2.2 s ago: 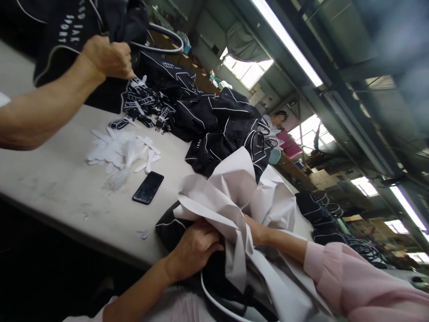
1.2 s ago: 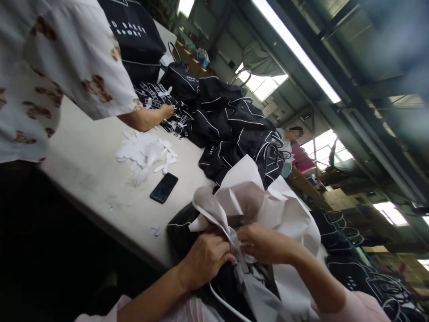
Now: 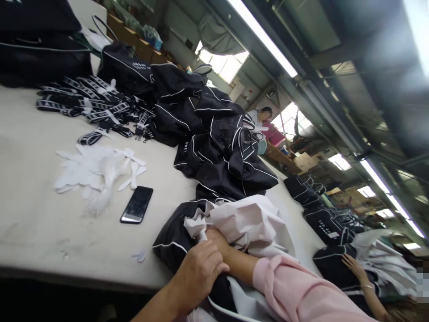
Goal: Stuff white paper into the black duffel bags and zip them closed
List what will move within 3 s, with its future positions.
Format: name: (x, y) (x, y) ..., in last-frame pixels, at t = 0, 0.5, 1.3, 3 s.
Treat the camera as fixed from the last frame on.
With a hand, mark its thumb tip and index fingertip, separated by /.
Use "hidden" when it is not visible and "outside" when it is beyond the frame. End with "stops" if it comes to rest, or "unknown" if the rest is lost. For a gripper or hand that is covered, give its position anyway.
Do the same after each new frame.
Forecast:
black duffel bag with white piping: (218, 273) (214, 288) (219, 275) (225, 270)
crumpled white paper sheet: (245, 233) (252, 254) (260, 251) (266, 237)
left hand: (226, 265)/(222, 274) (189, 222)/(202, 208) (203, 198)/(208, 198) (214, 218)/(218, 220)
right hand: (199, 254)/(194, 256) (210, 266)/(203, 262) (230, 275)/(216, 264) (210, 230)/(204, 224)

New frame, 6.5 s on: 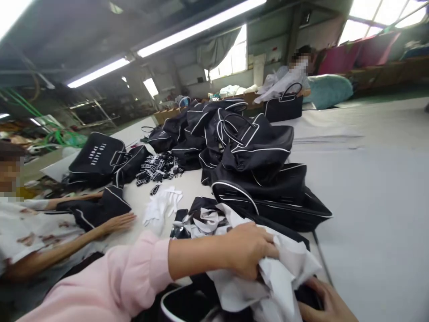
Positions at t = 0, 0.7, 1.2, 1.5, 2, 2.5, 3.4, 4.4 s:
black duffel bag with white piping: (235, 273) (249, 246) (268, 244) (262, 242) (236, 262) (233, 265) (211, 265) (201, 271)
crumpled white paper sheet: (255, 259) (234, 228) (235, 234) (235, 237) (237, 244) (233, 249) (203, 237) (210, 234)
left hand: (258, 271)/(267, 264) (303, 279)/(301, 280) unknown
right hand: (287, 294)/(287, 287) (303, 304)/(309, 313) (298, 301)/outside (295, 301)/outside (292, 243)/(283, 225) (276, 235)/(260, 224) (224, 253)/(210, 253) (192, 254)/(203, 260)

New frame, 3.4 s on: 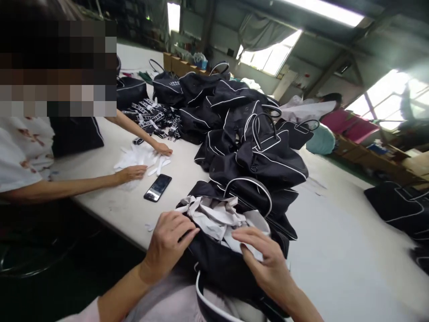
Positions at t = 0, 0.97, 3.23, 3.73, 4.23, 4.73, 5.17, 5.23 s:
black duffel bag with white piping: (227, 250) (208, 250) (207, 254) (216, 255) (227, 245) (244, 247) (250, 244) (250, 245)
crumpled white paper sheet: (221, 222) (227, 221) hidden (232, 239) (241, 238) (248, 237) stops
left hand: (196, 227)/(195, 230) (202, 220)/(202, 224) (191, 204)/(197, 194) (198, 205)/(202, 189) unknown
right hand: (244, 245)/(233, 241) (199, 231)/(205, 239) unknown

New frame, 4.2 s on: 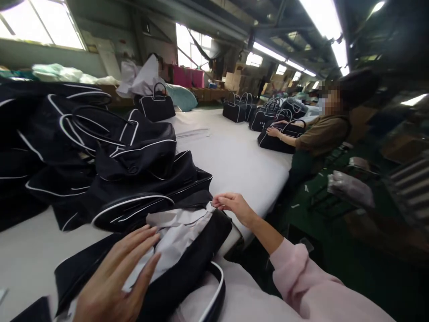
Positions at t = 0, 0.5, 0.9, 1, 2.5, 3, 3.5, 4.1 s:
black duffel bag with white piping: (158, 264) (178, 237) (179, 230) (179, 231) (156, 234) (163, 233) (169, 232) (154, 259)
crumpled white paper sheet: (163, 243) (171, 231) (173, 229) (171, 231) (142, 236) hidden hidden (126, 261)
right hand: (217, 201)/(212, 202) (223, 212)/(219, 205) (221, 209)/(216, 205) (222, 209)/(218, 206) (200, 216)/(198, 218) unknown

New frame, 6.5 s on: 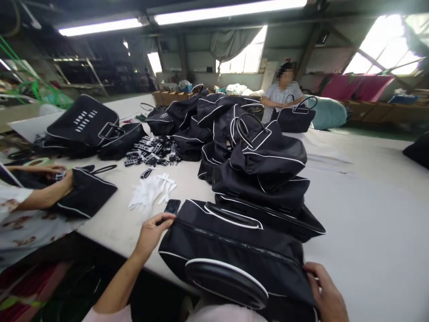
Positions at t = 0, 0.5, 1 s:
black duffel bag with white piping: (236, 259) (231, 254) (214, 253)
left hand: (174, 223)/(174, 220) (169, 221)/(170, 217) (166, 225)/(171, 223)

